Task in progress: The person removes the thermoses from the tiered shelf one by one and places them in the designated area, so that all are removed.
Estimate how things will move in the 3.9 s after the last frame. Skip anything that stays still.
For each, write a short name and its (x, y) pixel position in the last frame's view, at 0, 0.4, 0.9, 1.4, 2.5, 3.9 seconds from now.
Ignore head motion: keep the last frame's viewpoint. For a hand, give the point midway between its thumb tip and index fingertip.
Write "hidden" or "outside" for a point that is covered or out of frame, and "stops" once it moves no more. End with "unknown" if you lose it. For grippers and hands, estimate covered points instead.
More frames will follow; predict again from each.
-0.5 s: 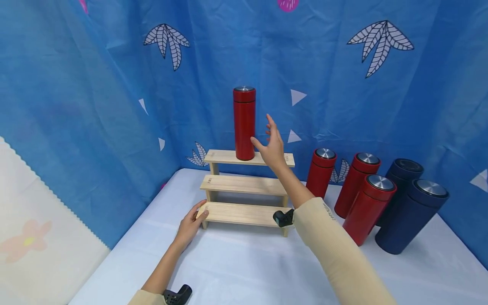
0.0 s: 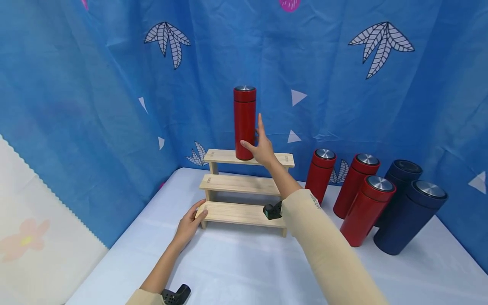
red thermos with steel lid: (245, 123) (245, 123) (252, 131) (272, 154) (326, 196) (323, 202)
right hand: (250, 127) (248, 128) (254, 138) (277, 166) (329, 208) (326, 215)

